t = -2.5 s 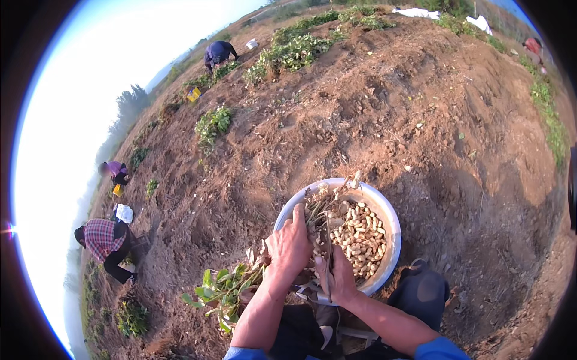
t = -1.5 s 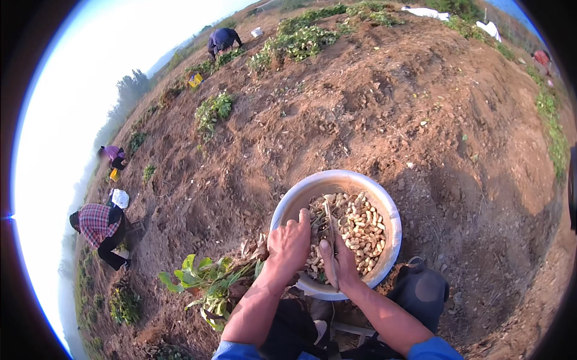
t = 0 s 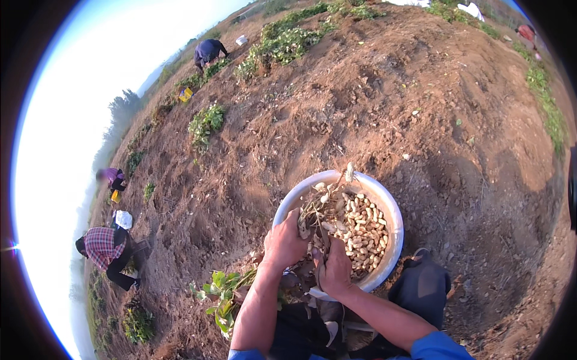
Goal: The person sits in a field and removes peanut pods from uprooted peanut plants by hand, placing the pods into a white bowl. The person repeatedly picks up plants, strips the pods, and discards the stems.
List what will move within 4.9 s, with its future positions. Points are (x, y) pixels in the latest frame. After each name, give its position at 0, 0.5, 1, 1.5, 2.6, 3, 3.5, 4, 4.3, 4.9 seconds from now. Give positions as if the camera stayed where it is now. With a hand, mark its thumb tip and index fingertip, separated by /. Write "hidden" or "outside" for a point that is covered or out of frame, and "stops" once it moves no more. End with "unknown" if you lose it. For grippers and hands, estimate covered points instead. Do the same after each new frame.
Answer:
metal scissors: (324, 247) (322, 243) (323, 244) (323, 239) (328, 258) (320, 254) (330, 243) (331, 241) (331, 238) (337, 230)
left hand: (311, 233)/(300, 213) (311, 236)/(297, 215) (308, 239)/(297, 218) (301, 241)/(294, 222) (291, 233)/(284, 206) (299, 228)/(280, 202) (300, 235)/(292, 207) (289, 231)/(280, 199) (298, 236)/(289, 204) (293, 239)/(291, 210)
right hand: (317, 250)/(326, 239) (319, 244)/(326, 228) (316, 246)/(324, 244) (318, 244)/(329, 237) (317, 256)/(326, 253) (313, 263)/(318, 263) (320, 250)/(329, 243) (323, 247)/(333, 235) (323, 243)/(333, 231) (328, 237)/(331, 242)

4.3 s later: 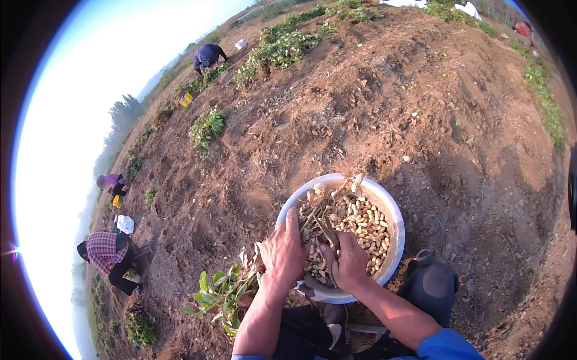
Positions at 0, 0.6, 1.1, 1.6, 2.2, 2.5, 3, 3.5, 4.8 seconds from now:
uprooted peanut plant: (252, 268) (252, 268) (285, 221) (252, 261) (256, 265) (250, 267) (246, 269) stops
metal scissors: (333, 241) (339, 234) (329, 257) (342, 236) (349, 228) (342, 228) (330, 250) (338, 239) (334, 249)
left hand: (300, 240)/(291, 208) (296, 243)/(293, 214) (293, 230)/(277, 207) (295, 241)/(292, 204) (302, 243)/(297, 208) (293, 244)/(285, 209) (290, 240)/(275, 208) (290, 244)/(282, 209) (294, 239)/(278, 214)
right hand: (325, 247)/(335, 235) (330, 240)/(333, 246) (322, 262)/(319, 270) (344, 234)/(328, 244) (353, 227)/(338, 243) (347, 228)/(332, 245) (330, 249)/(319, 262) (343, 236)/(325, 250) (340, 248)/(322, 263)

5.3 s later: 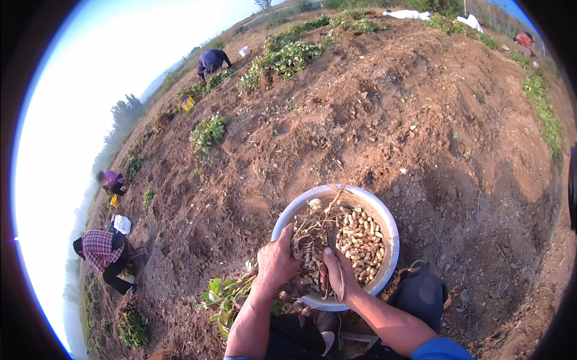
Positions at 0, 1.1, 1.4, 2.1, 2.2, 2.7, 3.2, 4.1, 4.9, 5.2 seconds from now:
uprooted peanut plant: (250, 280) (246, 281) (241, 277) (277, 282) (278, 282) (275, 285) (276, 286) (279, 277) (287, 262) (279, 274)
left hand: (300, 252)/(291, 224) (302, 261)/(299, 242) (299, 263)/(296, 244) (304, 265)/(305, 252) (305, 266)/(307, 254) (302, 266)/(304, 255) (303, 272)/(306, 260) (291, 265)/(297, 256) (291, 267)/(298, 257) (284, 268)/(294, 257)
right hand: (326, 249)/(318, 259) (332, 247)/(328, 260) (328, 254)/(327, 268) (327, 247)/(321, 260) (328, 246)/(323, 259) (330, 247)/(330, 266) (330, 245)/(327, 258) (325, 254)/(321, 258) (329, 246)/(327, 260) (342, 240)/(327, 258)

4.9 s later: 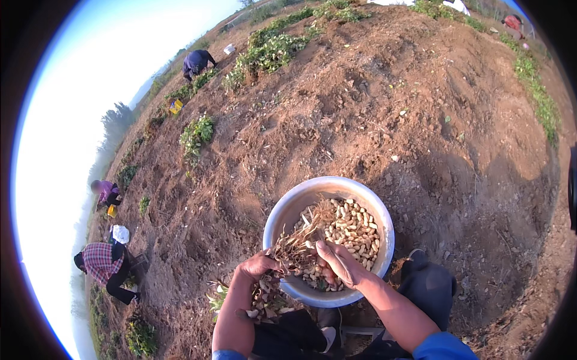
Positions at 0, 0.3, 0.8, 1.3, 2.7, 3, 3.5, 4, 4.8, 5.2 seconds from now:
uprooted peanut plant: (279, 261) (273, 274) (268, 273) (261, 267) (280, 251) (280, 248) (280, 249) (268, 255) (265, 255) (267, 262)
metal scissors: (323, 243) (326, 244) (331, 241) (319, 280) (328, 248) (327, 246) (325, 246) (330, 243) (310, 264) (316, 261)
left hand: (284, 266)/(291, 254) (277, 267)/(286, 255) (278, 264)/(284, 245) (273, 247)/(272, 235) (296, 256)/(294, 236) (293, 255)/(291, 234) (292, 255)/(290, 236) (277, 248)/(276, 234) (259, 236)/(273, 240) (271, 243)/(276, 230)
right hand: (319, 243)/(318, 257) (331, 236)/(319, 256) (341, 230)/(319, 248) (320, 281)/(307, 292) (322, 251)/(317, 258) (324, 250)/(318, 259) (320, 252)/(320, 262) (329, 245)/(322, 261) (310, 268)/(307, 282) (305, 276)/(314, 272)

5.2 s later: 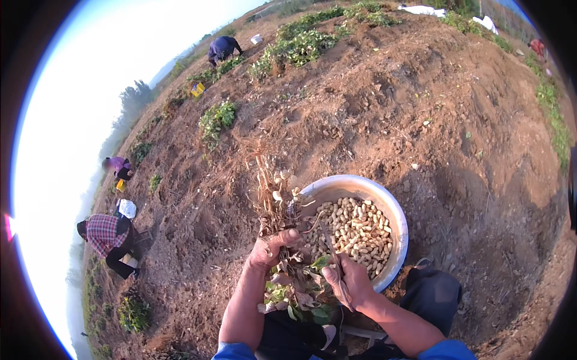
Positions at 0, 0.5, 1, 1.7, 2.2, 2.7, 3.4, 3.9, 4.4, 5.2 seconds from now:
uprooted peanut plant: (285, 252) (295, 236) (274, 240) (297, 256) (287, 267) (284, 269) (294, 269) (268, 258) (271, 250) (276, 271)
metal scissors: (334, 256) (329, 260) (326, 266) (352, 242) (344, 250) (348, 257) (347, 273) (352, 267) (380, 236) (363, 289)
left hand: (293, 233)/(298, 220) (306, 243)/(308, 242) (282, 252)/(285, 235) (297, 274)/(308, 248) (287, 277)/(296, 254) (285, 278)/(292, 261) (286, 275)/(288, 270) (266, 271)/(268, 262) (275, 247)/(272, 240) (279, 263)/(280, 255)
right hand: (323, 270)/(330, 267) (316, 278)/(331, 258) (334, 273)/(315, 276) (365, 249)/(333, 253) (347, 276)/(334, 256) (344, 282)/(342, 253) (336, 274)/(334, 271) (345, 260)/(352, 278) (368, 243)/(369, 237) (370, 300)/(363, 282)

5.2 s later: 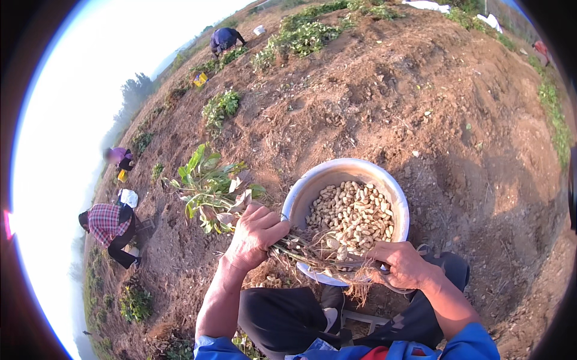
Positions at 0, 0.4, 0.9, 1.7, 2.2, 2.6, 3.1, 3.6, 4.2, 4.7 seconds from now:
uprooted peanut plant: (281, 245) (291, 252) (299, 255) (272, 240) (281, 229) (291, 229) (303, 210) (317, 213) stops
metal scissors: (365, 265) (354, 258) (358, 258) (357, 236) (344, 227) (347, 218) (352, 226) (354, 221) (356, 219) (349, 216)
left hand: (284, 237)/(285, 229) (296, 245)/(297, 238) (292, 259)/(298, 253) (284, 240)/(279, 224) (293, 236)/(298, 224) (299, 237)/(307, 235) (321, 213)/(318, 201) (332, 214)/(332, 203) (334, 218)/(333, 211) (336, 220)/(335, 212)
right hand: (372, 275)/(365, 258) (362, 274)/(347, 254) (353, 262)/(347, 255) (349, 246)/(349, 248) (341, 237)/(346, 227) (347, 224)/(352, 208) (343, 233)/(346, 227) (347, 227)/(350, 217) (347, 219)/(342, 219) (340, 216)/(338, 219)

